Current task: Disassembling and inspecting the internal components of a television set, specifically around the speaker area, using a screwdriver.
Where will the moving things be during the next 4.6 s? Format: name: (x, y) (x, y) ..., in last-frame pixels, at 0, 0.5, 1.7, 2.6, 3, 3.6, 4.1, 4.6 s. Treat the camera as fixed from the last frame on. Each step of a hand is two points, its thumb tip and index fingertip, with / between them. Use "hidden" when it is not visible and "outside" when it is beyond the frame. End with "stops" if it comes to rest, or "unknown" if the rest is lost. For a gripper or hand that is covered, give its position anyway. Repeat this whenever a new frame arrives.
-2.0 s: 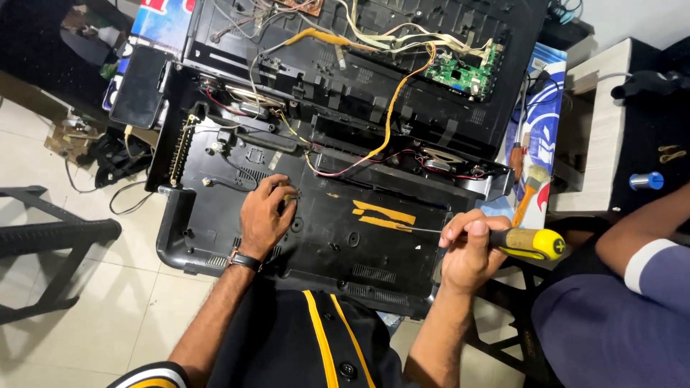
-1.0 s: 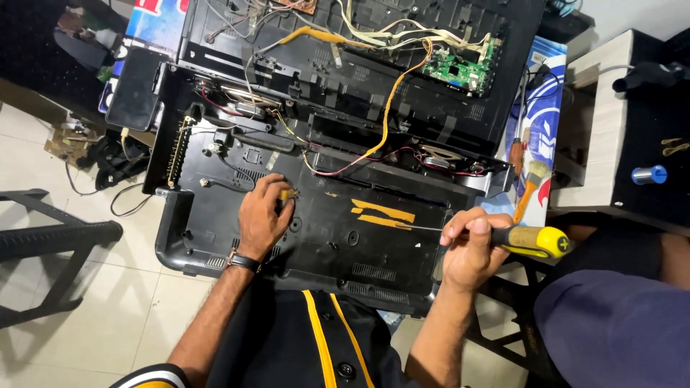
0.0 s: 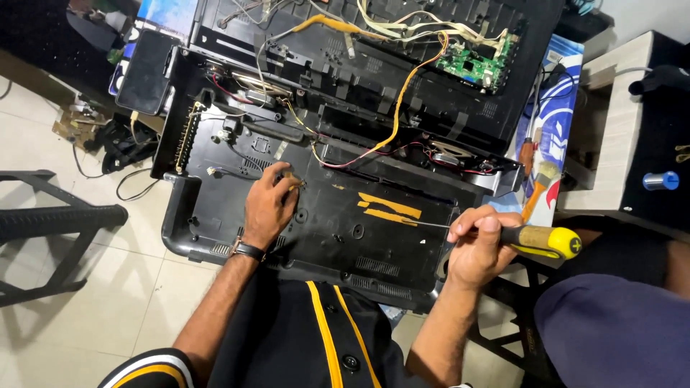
yellow and black screwdriver: (510, 235) (510, 233) (501, 230) (498, 232) (494, 231) (501, 233) (501, 236) (506, 240)
left hand: (296, 189)/(298, 184) (295, 186)/(295, 184) (301, 193)/(299, 187) (301, 188)/(299, 187) (300, 191)/(300, 186) (225, 175)/(228, 172) (220, 172)/(226, 168) (266, 166)/(269, 151)
right hand: (495, 216)/(483, 227) (492, 214)/(482, 224) (482, 210)/(475, 222) (480, 212)/(470, 223) (475, 213)/(468, 225) (482, 213)/(475, 224) (484, 214)/(475, 226) (490, 220)/(479, 230)

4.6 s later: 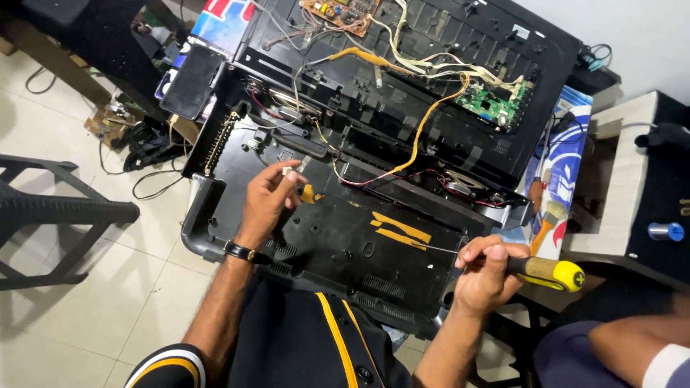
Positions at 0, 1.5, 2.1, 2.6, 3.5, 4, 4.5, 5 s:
left hand: (292, 174)/(296, 161) (307, 186)/(301, 171) (298, 183)/(301, 173) (302, 187)/(301, 178) (297, 182)/(299, 170) (306, 192)/(300, 190) (304, 185)/(302, 178) (243, 159)/(238, 151)

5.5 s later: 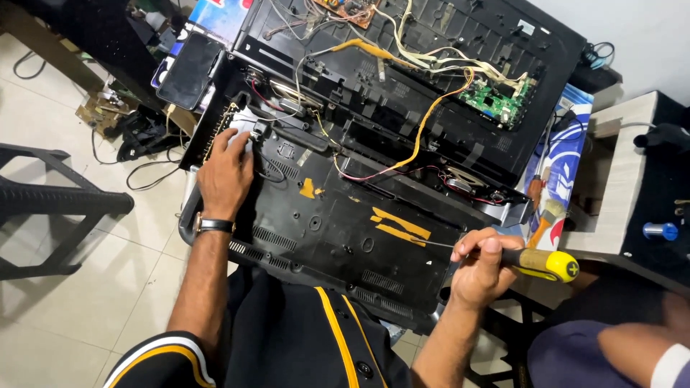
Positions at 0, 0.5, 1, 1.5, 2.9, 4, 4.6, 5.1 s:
yellow and black screwdriver: (511, 258) (507, 255) (523, 264) (526, 260) (637, 237) (638, 252) (596, 243) (577, 302)
left hand: (250, 156)/(250, 140) (259, 147)/(250, 135) (263, 146)/(251, 135) (262, 147)/(251, 135) (260, 140)/(252, 134) stops
right hand: (495, 237)/(488, 246) (489, 234)/(483, 247) (505, 245)/(498, 257) (508, 240)/(500, 249) (667, 233)/(629, 218) (656, 239)/(618, 227) (615, 237)/(585, 222) (584, 273)/(560, 271)

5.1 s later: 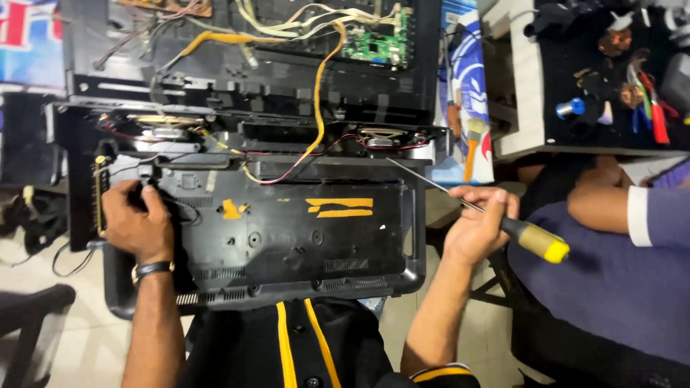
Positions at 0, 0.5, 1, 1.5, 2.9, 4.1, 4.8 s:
yellow and black screwdriver: (503, 222) (490, 219) (480, 223) (480, 223) (500, 270) (427, 243) (409, 239)
left hand: (145, 190)/(135, 184) (145, 188)/(134, 186) (142, 191)/(133, 186) (140, 192)/(131, 187) (125, 181)/(123, 176) (134, 145)/(111, 120) (129, 147)/(92, 122)
right hand: (501, 193)/(482, 198) (474, 193)/(461, 194) (466, 200)/(449, 200) (467, 201)/(449, 203) (538, 260)/(495, 252) (417, 226)/(406, 226) (389, 221)/(384, 232)

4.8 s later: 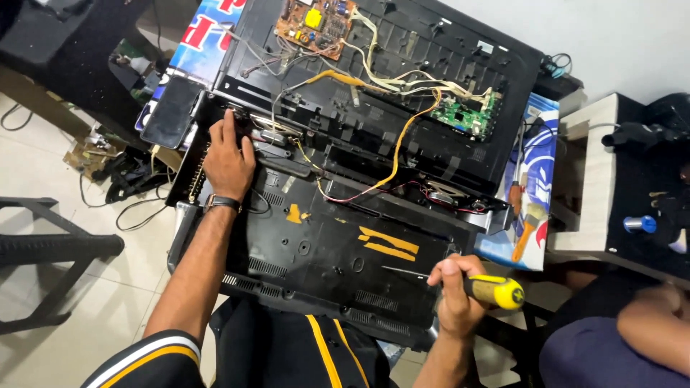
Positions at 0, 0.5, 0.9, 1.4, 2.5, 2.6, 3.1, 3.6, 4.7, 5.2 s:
yellow and black screwdriver: (464, 285) (440, 252) (448, 267) (443, 349) (429, 317) (412, 315) (408, 316) (423, 317) (468, 244) (503, 229)
right hand: (449, 262)/(440, 271) (427, 227)/(425, 247) (434, 243)/(430, 260) (407, 279)/(396, 281) (379, 261)/(369, 249) (364, 265)/(356, 253) (377, 252)/(372, 235) (413, 251)/(415, 236) (436, 200)/(416, 221) (441, 198)/(420, 223)

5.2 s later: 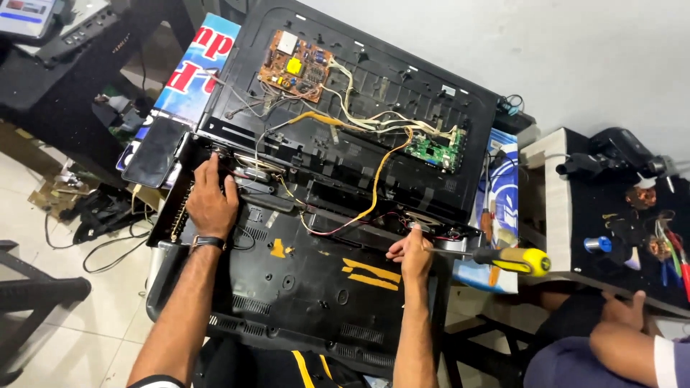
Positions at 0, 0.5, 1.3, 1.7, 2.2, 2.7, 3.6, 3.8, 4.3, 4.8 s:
yellow and black screwdriver: (474, 255) (467, 249) (468, 244) (453, 253) (493, 236) (493, 236) (489, 247) (486, 249) (482, 254) (485, 255)

